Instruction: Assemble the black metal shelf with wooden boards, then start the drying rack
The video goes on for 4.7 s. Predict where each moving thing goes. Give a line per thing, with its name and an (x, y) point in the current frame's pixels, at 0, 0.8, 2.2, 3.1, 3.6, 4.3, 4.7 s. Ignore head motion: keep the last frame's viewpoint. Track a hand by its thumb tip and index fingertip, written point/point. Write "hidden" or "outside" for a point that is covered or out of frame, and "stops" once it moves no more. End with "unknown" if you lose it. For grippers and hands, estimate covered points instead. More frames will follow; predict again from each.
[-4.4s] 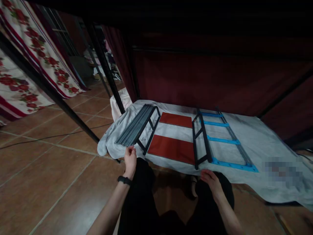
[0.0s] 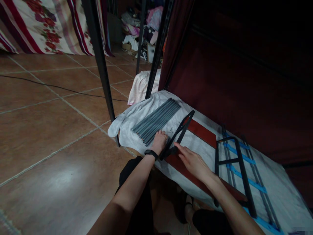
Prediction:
left hand: (167, 139)/(167, 142) (174, 142)/(174, 142) (174, 145)/(177, 145) (174, 145)/(174, 145) stops
right hand: (181, 156)/(173, 143) (181, 156)/(175, 143) (180, 155)/(175, 149) stops

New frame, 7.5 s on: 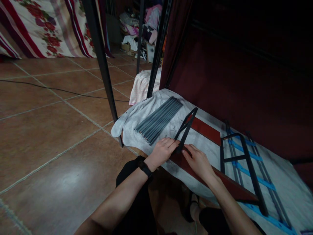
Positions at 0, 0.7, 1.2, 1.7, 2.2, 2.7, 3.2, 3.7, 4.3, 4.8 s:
left hand: (176, 148)/(181, 144) (178, 146)/(181, 145) (178, 144)/(179, 145) (179, 144)/(179, 145) (180, 145)/(179, 145) (164, 153)/(167, 154) (164, 153)/(167, 156) (165, 155)/(167, 156) (165, 156)/(167, 158) (167, 157)/(168, 155)

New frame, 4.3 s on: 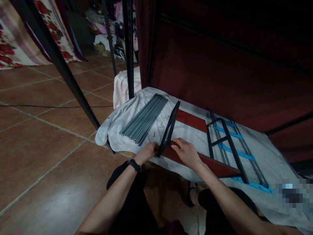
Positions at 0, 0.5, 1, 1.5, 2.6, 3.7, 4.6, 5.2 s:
right hand: (173, 146)/(170, 145) (175, 145)/(171, 145) (174, 145)/(171, 144) (174, 147)/(164, 139) stops

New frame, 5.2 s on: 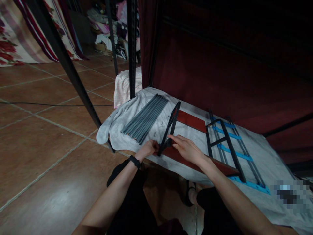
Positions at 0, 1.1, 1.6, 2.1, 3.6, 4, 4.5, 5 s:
left hand: (159, 153)/(158, 151) (157, 153)/(159, 150) (158, 152)/(159, 149) (160, 144)/(160, 144) (152, 128)/(154, 130) (154, 134)/(154, 135) (154, 135)/(155, 136) (171, 154)/(164, 153)
right hand: (174, 144)/(166, 137) (174, 144)/(166, 137) (174, 145)/(166, 137) (173, 146)/(164, 138) (173, 147)/(170, 133) (185, 155)/(185, 141) (195, 196)/(186, 182) (219, 204)/(210, 194)

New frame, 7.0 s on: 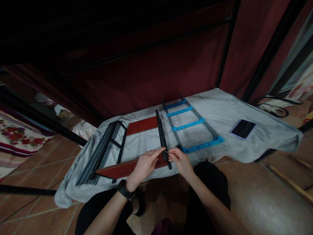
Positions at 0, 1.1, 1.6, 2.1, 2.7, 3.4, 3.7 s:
left hand: (156, 159)/(165, 149) (160, 158)/(163, 154) stops

